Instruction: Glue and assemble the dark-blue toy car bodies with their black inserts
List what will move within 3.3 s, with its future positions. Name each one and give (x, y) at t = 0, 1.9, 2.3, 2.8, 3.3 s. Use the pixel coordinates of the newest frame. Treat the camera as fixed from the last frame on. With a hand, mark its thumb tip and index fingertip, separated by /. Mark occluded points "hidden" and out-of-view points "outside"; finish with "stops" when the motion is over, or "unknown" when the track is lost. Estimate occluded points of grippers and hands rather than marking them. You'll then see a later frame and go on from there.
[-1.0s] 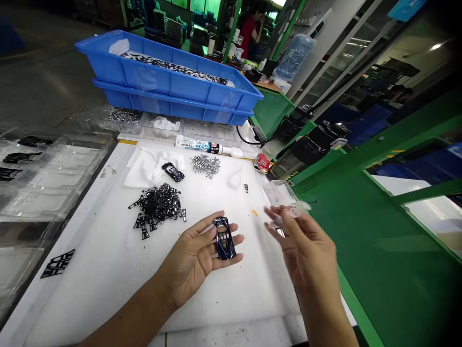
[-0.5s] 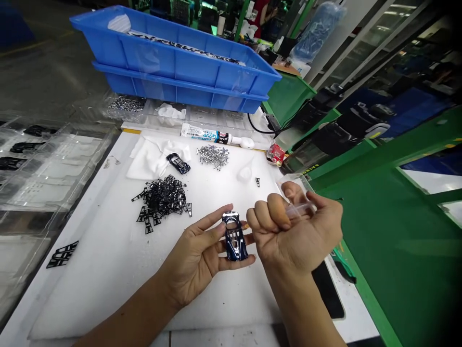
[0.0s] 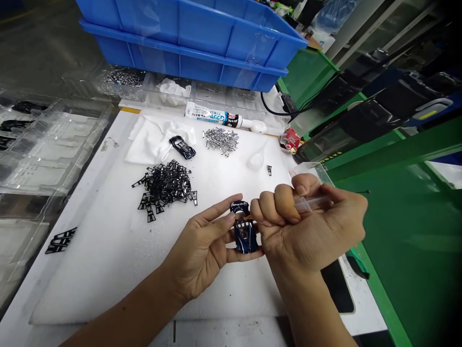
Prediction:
clear glue syringe with orange tip: (302, 205) (374, 210) (355, 203) (318, 217) (313, 220)
right hand: (322, 181)/(307, 198) (421, 189)/(355, 190) (413, 172)/(366, 183) (343, 189)/(321, 205) (334, 187)/(313, 206)

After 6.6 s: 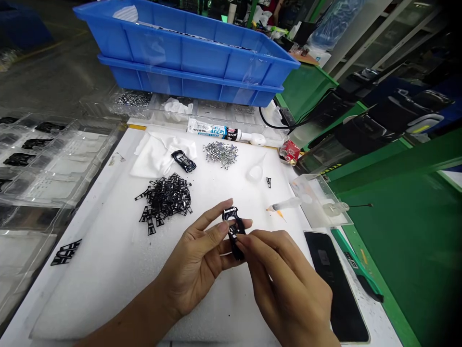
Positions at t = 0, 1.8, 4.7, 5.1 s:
dark-blue toy car body: (235, 232) (269, 289) hidden hidden
small black plastic insert: (235, 231) (268, 286) hidden hidden
left hand: (228, 223)/(230, 202) (240, 285)/(264, 288) unknown
right hand: (252, 252)/(240, 239) (279, 287)/(277, 303) (216, 172)/(221, 166) (221, 161)/(227, 156)

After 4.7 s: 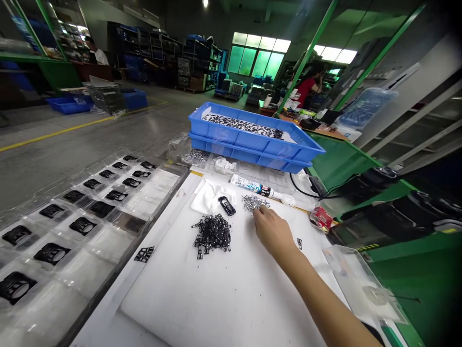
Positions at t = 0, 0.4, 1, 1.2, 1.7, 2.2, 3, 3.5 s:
dark-blue toy car body: hidden hidden (254, 269) (257, 274) (255, 283) (261, 302) (260, 281) (260, 281)
small silver metal part: hidden hidden (273, 259) (269, 260) (270, 267) (258, 279) (266, 273) (263, 274)
right hand: (250, 221)/(254, 217) (258, 214)/(263, 212) (280, 263)/(277, 259) (273, 266)/(271, 265) (280, 275)/(278, 271) (268, 285)/(264, 282) (271, 275)/(272, 275) (270, 285)/(272, 282)

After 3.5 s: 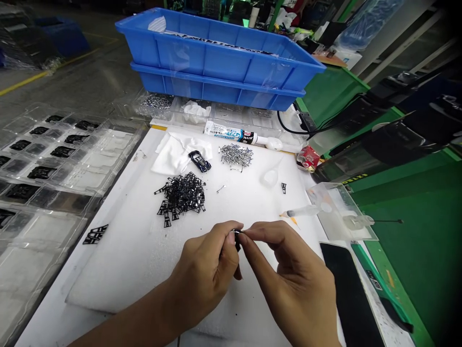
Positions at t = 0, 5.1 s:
dark-blue toy car body: (236, 239) (224, 243)
translucent squeeze bottle: (271, 176) (254, 187)
left hand: (234, 237)/(245, 227) (235, 232)/(243, 242)
right hand: (246, 243)/(248, 240) (250, 191)/(256, 178)

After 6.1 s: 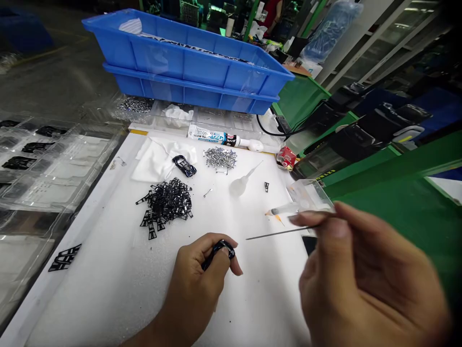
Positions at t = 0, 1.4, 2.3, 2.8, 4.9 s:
dark-blue toy car body: (219, 253) (219, 253) (229, 253) (236, 244) (233, 237)
clear glue syringe with orange tip: (286, 209) (286, 209) (329, 209) (294, 223) hidden
thin metal applicator rod: (285, 231) (403, 209) (366, 207) (337, 206) (337, 206)
left hand: (229, 244)/(238, 250) (230, 242)/(235, 251) (224, 225)/(240, 221) (229, 231)/(234, 213) (224, 225)/(226, 210)
right hand: (311, 231)/(343, 211) (452, 200)/outside (312, 208)/(309, 200) (326, 196)/(298, 218) unknown

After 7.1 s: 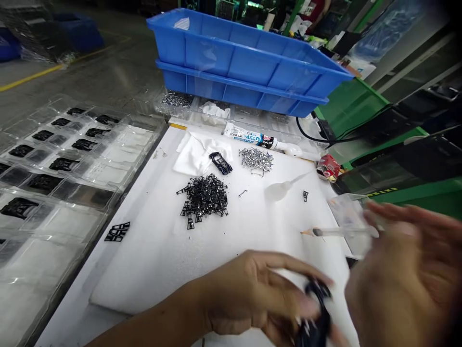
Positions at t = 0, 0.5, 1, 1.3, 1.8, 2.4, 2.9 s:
dark-blue toy car body: (315, 315) (283, 261) (261, 225) (263, 229) (265, 230) (284, 238) (296, 259)
small black plastic insert: hidden (227, 213) (303, 232) (267, 229) (265, 229) (282, 237) (296, 256)

